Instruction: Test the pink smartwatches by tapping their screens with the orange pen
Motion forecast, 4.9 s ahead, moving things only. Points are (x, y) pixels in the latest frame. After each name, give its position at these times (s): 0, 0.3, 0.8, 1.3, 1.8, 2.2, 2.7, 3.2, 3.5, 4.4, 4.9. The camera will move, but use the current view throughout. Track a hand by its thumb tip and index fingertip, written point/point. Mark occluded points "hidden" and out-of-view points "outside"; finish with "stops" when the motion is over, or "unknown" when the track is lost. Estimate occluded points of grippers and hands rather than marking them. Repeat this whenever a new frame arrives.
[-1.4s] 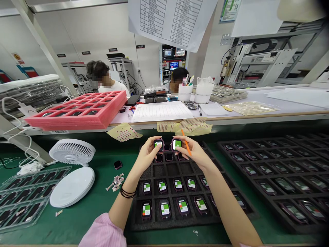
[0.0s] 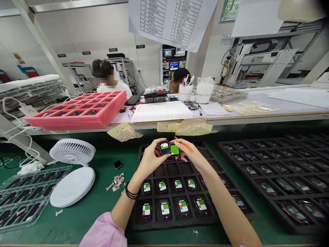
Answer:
orange pen: (185, 145) (185, 145) (185, 145) (185, 144) (180, 150) (182, 150) (181, 150) (179, 151) (180, 148) (209, 158) (208, 159)
pink smartwatch: (164, 147) (155, 141) (156, 142) (157, 142) (165, 154) (168, 154) (170, 156) (168, 157) (171, 156) (169, 154) (169, 154)
left hand: (169, 154)/(166, 140) (162, 147)/(155, 134) (163, 148)/(157, 134) (163, 148)/(158, 134) (169, 159)/(173, 147) (171, 159)/(172, 145) (171, 160)/(175, 147) (173, 161)/(177, 149) (172, 161)/(176, 147) (170, 160)/(173, 146) (171, 160)/(173, 146)
right hand: (174, 143)/(171, 144) (173, 151)/(172, 142) (173, 150)/(172, 142) (173, 146)/(172, 141) (170, 151)/(166, 143) (173, 156)/(166, 146) (172, 157)/(168, 149) (170, 161)/(166, 150) (175, 147)/(168, 144) (213, 145)/(195, 161) (212, 147)/(193, 161)

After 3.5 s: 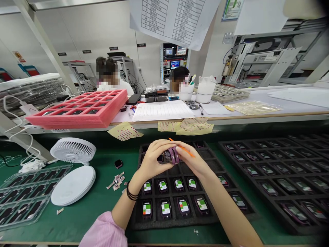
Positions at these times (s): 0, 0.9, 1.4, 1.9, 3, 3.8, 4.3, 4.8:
orange pen: (181, 148) (211, 157) (210, 159) (209, 160) (191, 147) (187, 146) (191, 145) (217, 146)
pink smartwatch: (172, 156) (170, 153) (170, 153) (169, 153) (170, 152) (168, 151) (158, 141) (158, 141)
pink smartwatch: (176, 154) (174, 152) (174, 152) (173, 151) (173, 151) (172, 150) (176, 147) (212, 150)
left hand: (173, 160)/(177, 146) (171, 159)/(174, 145) (172, 159)/(174, 146) (171, 158)/(173, 145) (171, 156)/(173, 143) (177, 158)/(172, 142) (165, 147)/(156, 134) (163, 148)/(157, 135)
right hand: (176, 147)/(169, 144) (216, 145)/(197, 161) (214, 147)/(195, 161) (212, 148)/(192, 161) (176, 150)/(187, 152) (176, 147)/(188, 151) (178, 145)/(189, 150) (206, 145)/(215, 150)

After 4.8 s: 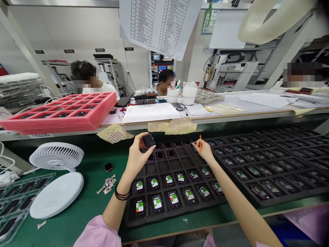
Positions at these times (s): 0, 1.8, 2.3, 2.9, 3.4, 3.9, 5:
orange pen: (200, 143) hidden hidden (179, 188) (158, 178) (156, 178) (164, 160)
pink smartwatch: (148, 141) (182, 153) stops
pink smartwatch: (139, 185) (139, 185) (139, 185) (139, 185) (139, 187) (136, 182) (137, 164)
pink smartwatch: (154, 183) (154, 183) (154, 183) (154, 183) (151, 186) (151, 184) (156, 165)

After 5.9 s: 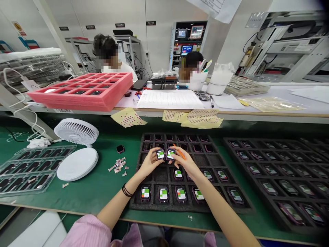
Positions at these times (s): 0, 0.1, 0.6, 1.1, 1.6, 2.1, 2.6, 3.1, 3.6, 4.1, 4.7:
left hand: (164, 160)/(161, 149) (163, 158)/(160, 149) (159, 153)/(159, 151) stops

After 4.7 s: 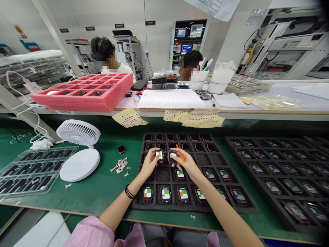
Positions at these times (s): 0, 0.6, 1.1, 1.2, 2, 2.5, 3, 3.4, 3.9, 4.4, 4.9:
orange pen: (180, 153) (181, 154) (182, 154) (182, 154) (181, 154) (181, 153) (181, 153) (183, 153) (181, 152) (181, 152) (176, 158)
pink smartwatch: (159, 155) (157, 156) (158, 156) (158, 155) (157, 157) (159, 154) (159, 154) (158, 154) (158, 154) (158, 154) (166, 162)
left hand: (161, 154)/(160, 150) (157, 151)/(158, 150) (163, 156)/(159, 152) (163, 156)/(159, 151) (158, 151)/(159, 152) (164, 158)/(159, 149) (164, 158)/(159, 149) (163, 157)/(159, 149) (163, 157)/(159, 149) (163, 157)/(159, 149) (170, 168)/(168, 156)

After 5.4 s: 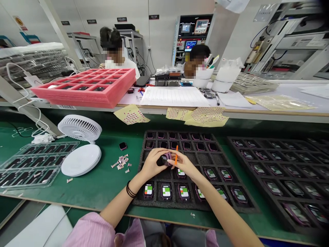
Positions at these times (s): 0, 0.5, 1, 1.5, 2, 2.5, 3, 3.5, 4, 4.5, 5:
orange pen: (176, 155) (177, 160) (175, 159) (187, 151) (188, 158) (189, 158) (187, 159) (186, 159) (181, 152) (181, 153) (185, 152)
pink smartwatch: (164, 160) (167, 163) (166, 164) (163, 156) (163, 155) (164, 156) (163, 156) (162, 157) (163, 157) (164, 158) (163, 153)
pink smartwatch: (168, 158) (171, 162) (171, 163) (166, 155) (166, 155) (167, 156) (166, 155) (165, 156) (168, 156) (170, 157) (174, 153)
left hand: (167, 163)/(170, 153) (172, 168)/(174, 156) (170, 168)/(174, 158) (168, 161)/(166, 149) (168, 161)/(166, 149) (167, 162)/(166, 150) (168, 161)/(166, 149) (167, 161)/(165, 149) (169, 161)/(168, 152) (171, 164)/(169, 150) (167, 158)/(164, 146)
right hand: (168, 161)/(165, 151) (171, 164)/(165, 157) (168, 167)/(164, 158) (190, 148)/(178, 145) (192, 151)/(179, 157) (193, 151)/(179, 158) (190, 152)/(177, 159) (188, 152)/(175, 160) (170, 158)/(178, 158) (172, 156)/(182, 157) (177, 152)/(185, 156)

